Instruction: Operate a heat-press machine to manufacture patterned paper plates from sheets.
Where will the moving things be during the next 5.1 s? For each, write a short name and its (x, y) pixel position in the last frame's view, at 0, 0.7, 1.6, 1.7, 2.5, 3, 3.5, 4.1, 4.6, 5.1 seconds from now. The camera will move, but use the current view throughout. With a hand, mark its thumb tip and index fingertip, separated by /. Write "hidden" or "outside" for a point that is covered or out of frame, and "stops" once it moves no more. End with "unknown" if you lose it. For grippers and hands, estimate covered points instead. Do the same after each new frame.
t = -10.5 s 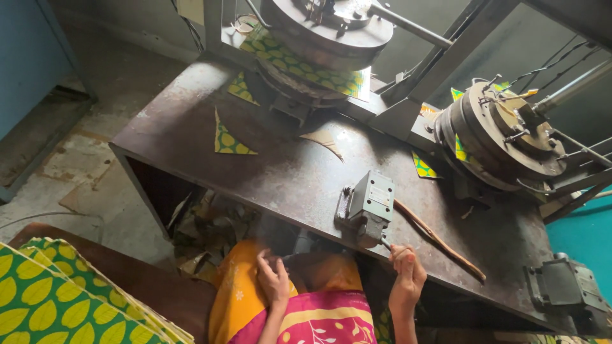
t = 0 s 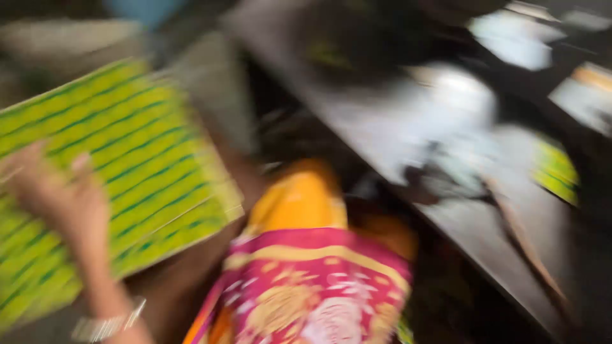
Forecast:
green and yellow leaf-patterned sheet: (100, 186) (151, 166) (523, 140) outside outside outside outside outside outside outside
left hand: (74, 183)/(53, 181) (54, 237)/(44, 236) (240, 64)/(222, 47) (280, 79)/(261, 74) (347, 109)/(322, 91) (323, 139)/(297, 129) (343, 106)/(320, 88) (343, 116)/(317, 99) (336, 126)/(311, 118) (334, 129)/(308, 120)
right hand: (585, 293)/(594, 278) (259, 165)/(264, 152) (576, 265)/(566, 243) outside outside outside outside outside outside outside

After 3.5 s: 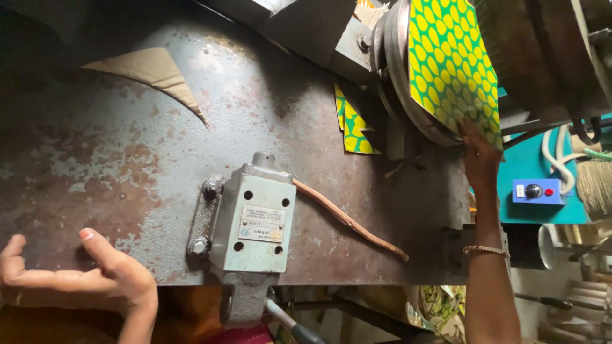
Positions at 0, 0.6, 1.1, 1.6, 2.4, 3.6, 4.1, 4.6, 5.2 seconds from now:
green and yellow leaf-patterned sheet: (453, 69) (444, 65) (442, 69) (439, 63) (437, 61) (487, 133) stops
valve lever with black handle: (545, 301) (545, 301) hidden hidden hidden hidden (515, 290) (522, 314) (522, 312)
left hand: (85, 238)/outside (97, 235)/(9, 258) (96, 234)/(30, 253) (97, 239)/(22, 263) (101, 238)/(32, 261) (159, 219)/(97, 226) (22, 217)/outside (50, 237)/outside (54, 255)/outside
right hand: (464, 137)/(463, 121) (461, 132)/(459, 114) (458, 127)/(456, 111) (458, 131)/(455, 113) (458, 130)/(457, 113) (550, 276)/(562, 273) (567, 295)/(549, 298) outside outside

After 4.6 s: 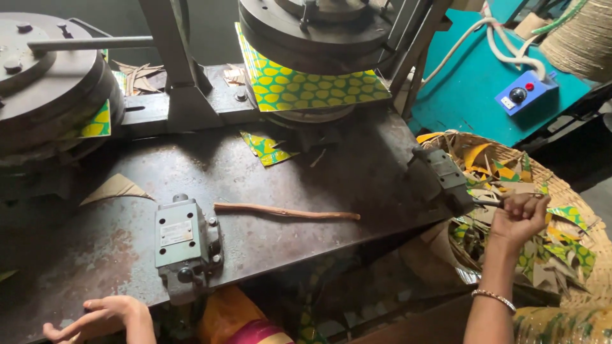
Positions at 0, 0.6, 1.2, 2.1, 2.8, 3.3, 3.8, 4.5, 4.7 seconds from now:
valve lever with black handle: (188, 276) (188, 276) (188, 276) (188, 276) (188, 276) (188, 276) (188, 276) (199, 249) (194, 251)
left hand: (86, 302)/(43, 327) (88, 310)/(52, 327) (85, 306)/(48, 320) (84, 306)/(49, 325) (70, 316)/outside (85, 296)/(57, 315) (84, 298)/(52, 319) (56, 307)/(45, 329) outside
right hand: (556, 199)/(531, 216) (555, 199)/(533, 220) (556, 200)/(532, 220) (560, 202)/(534, 221) (561, 209)/(531, 226) (520, 207)/(519, 202) (145, 237)/(156, 219) (176, 193)/(175, 195) (177, 192)/(176, 195)

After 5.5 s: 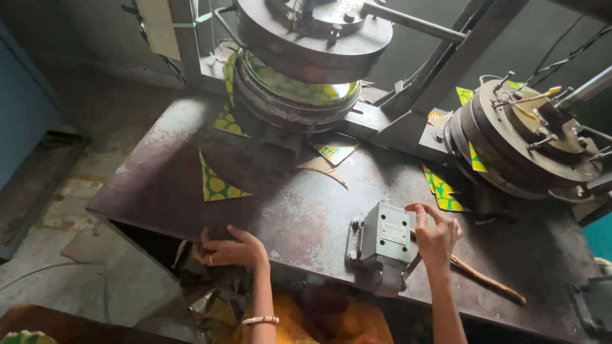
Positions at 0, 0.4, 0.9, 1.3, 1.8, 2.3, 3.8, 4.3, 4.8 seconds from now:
green and yellow leaf-patterned sheet (plate): (296, 89) (296, 89) (296, 89) (296, 89) (256, 72) (259, 66) outside outside outside
valve lever with black handle: (414, 264) (417, 264) (423, 278) stops
right hand: (418, 207)/(408, 208) (422, 209)/(412, 209) (425, 222)/(415, 219) (323, 204)/(327, 182) (291, 102)/(297, 89) (299, 89)/(296, 83) outside outside outside

